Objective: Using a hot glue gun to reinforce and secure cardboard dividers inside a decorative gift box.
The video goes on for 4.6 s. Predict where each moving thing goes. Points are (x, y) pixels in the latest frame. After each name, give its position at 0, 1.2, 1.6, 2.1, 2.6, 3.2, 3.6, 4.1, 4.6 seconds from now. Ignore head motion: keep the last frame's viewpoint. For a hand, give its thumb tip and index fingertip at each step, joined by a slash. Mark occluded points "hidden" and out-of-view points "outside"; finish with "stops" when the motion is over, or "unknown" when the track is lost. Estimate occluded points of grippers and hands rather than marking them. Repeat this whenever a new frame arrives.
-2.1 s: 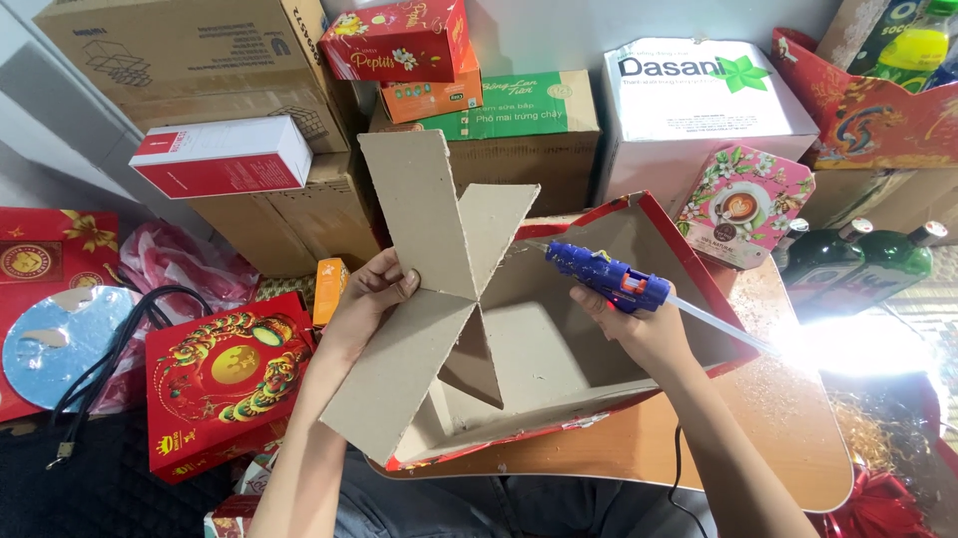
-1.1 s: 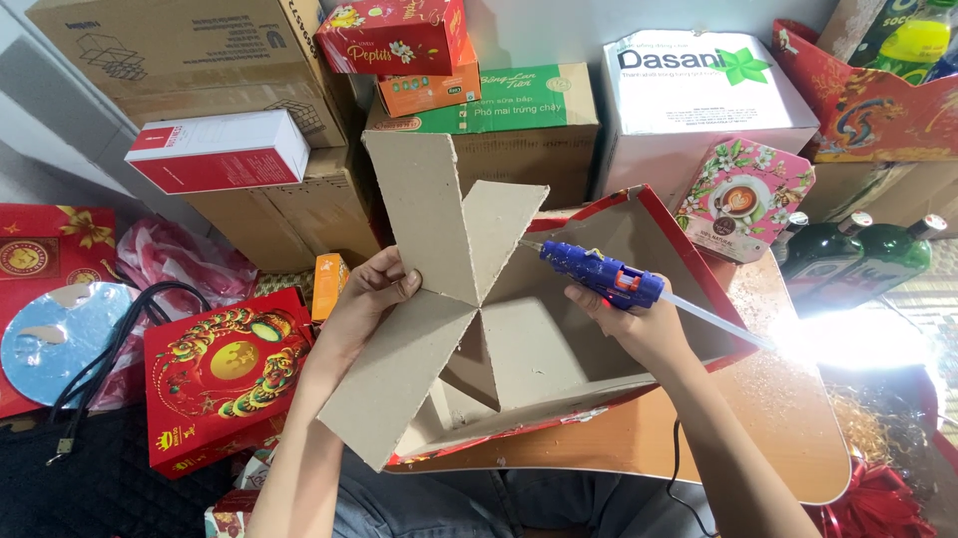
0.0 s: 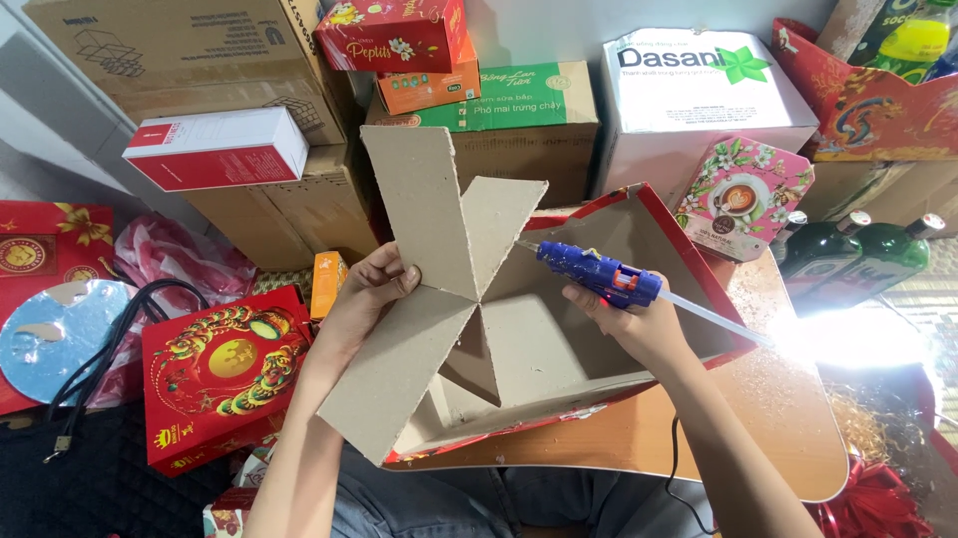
right hand: (571, 292)/(587, 312) (571, 287)/(586, 306) (572, 289)/(589, 309) (568, 290)/(586, 310) (563, 294)/(575, 308) (560, 303)/(566, 307) stops

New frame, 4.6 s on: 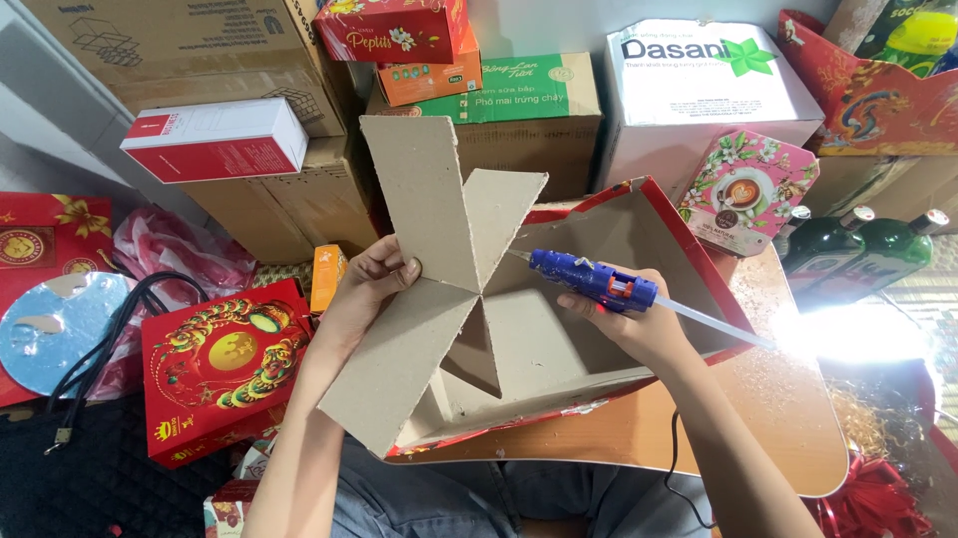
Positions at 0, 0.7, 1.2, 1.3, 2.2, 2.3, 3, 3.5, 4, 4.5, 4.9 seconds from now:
blue hot glue gun: (593, 279) (592, 280) (589, 289) stops
right hand: (560, 296)/(569, 304) (560, 297)/(571, 306) (551, 306)/(575, 319) (549, 311)/(576, 324) (548, 316)/(577, 327) (547, 316)/(577, 327) (546, 313)/(576, 324) (544, 312)/(579, 324) (540, 311)/(575, 323) (545, 307)/(583, 323) (545, 307)/(585, 323)

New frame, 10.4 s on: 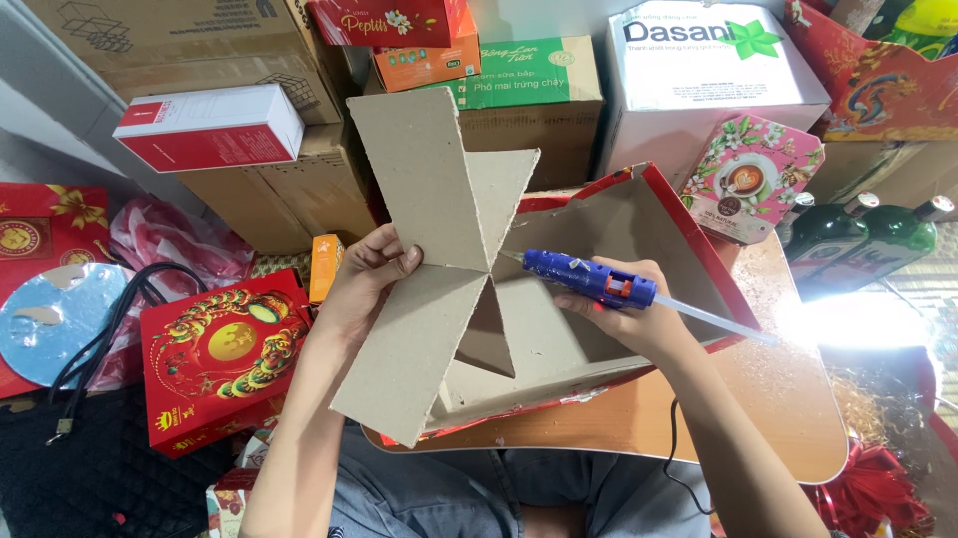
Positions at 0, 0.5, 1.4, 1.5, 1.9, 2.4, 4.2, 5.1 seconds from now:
cross-shaped cardboard divider: (460, 269) (460, 268) (436, 236) (443, 241) (446, 257) (576, 290) (542, 358) (515, 334)
blue hot glue gun: (590, 279) (590, 277) outside outside (767, 355) (792, 400) stops
open red gift box with scalloped rim: (558, 306) (558, 306) (558, 306) (558, 306) (558, 306) (558, 306) (556, 329) (534, 325)
left hand: (421, 256)/(419, 230) (422, 255)/(420, 229) (393, 236)/(393, 212) (395, 236)/(395, 206) (370, 229)/(365, 186) (496, 223)/(514, 204) (553, 341)/(591, 314) (346, 113)/(372, 64)
right hand: (548, 294)/(584, 307) (548, 295)/(584, 308) outside outside (776, 391)/(788, 358) (640, 411)/(647, 378) (630, 427)/(627, 414) (461, 302)/(480, 299)

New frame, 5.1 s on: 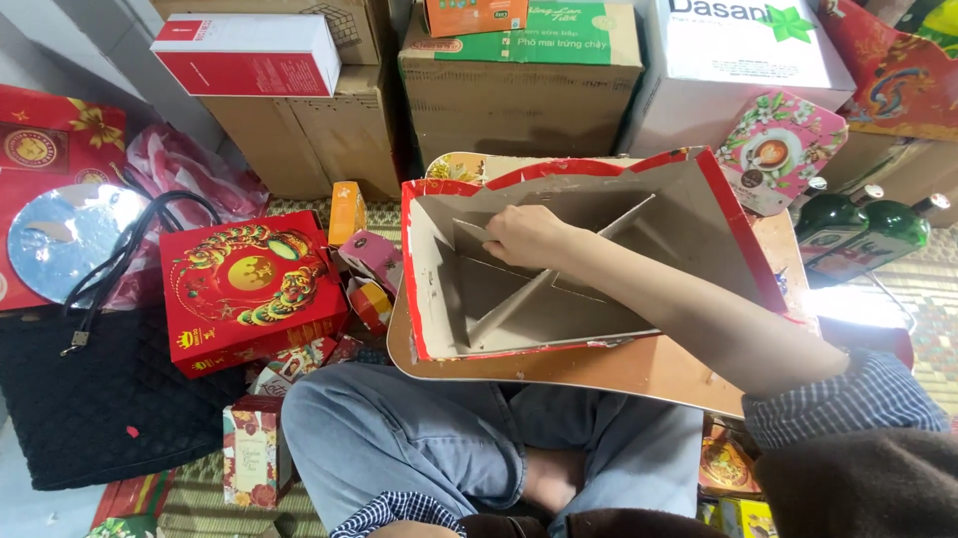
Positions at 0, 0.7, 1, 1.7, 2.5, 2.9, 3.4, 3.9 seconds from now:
cross-shaped cardboard divider: (548, 276) (544, 278) (546, 278) (546, 287) (558, 284) (549, 291) (554, 285) (582, 289)
open red gift box with scalloped rim: (576, 262) (576, 262) (576, 262) (576, 262) (588, 269) (583, 279) (585, 267) (598, 273)
left hand: outside (438, 236)/(452, 223) unknown
right hand: (492, 247)/(510, 246) (489, 246)/(507, 250) (489, 245)/(509, 250) (494, 254)/(510, 255) (491, 256)/(512, 257) (486, 264)/(509, 267) (489, 256)/(512, 260) (602, 184)/(597, 190)

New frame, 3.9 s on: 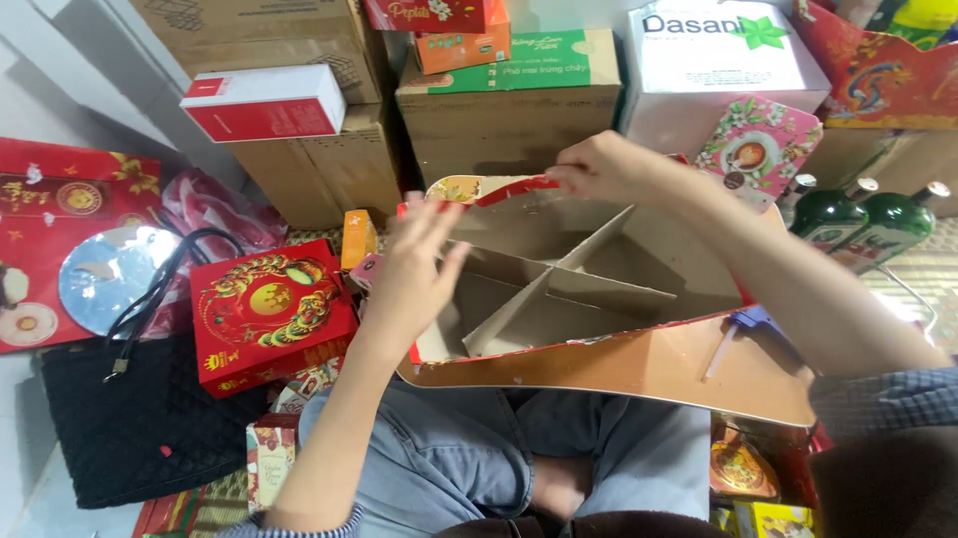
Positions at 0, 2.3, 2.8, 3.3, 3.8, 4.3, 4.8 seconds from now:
right hand: (569, 185)/(567, 190) (611, 229)/(620, 225) (617, 227)/(626, 225) (616, 225)/(629, 221) (631, 228)/(630, 226) (617, 238)/(620, 229) (625, 242)/(619, 229)

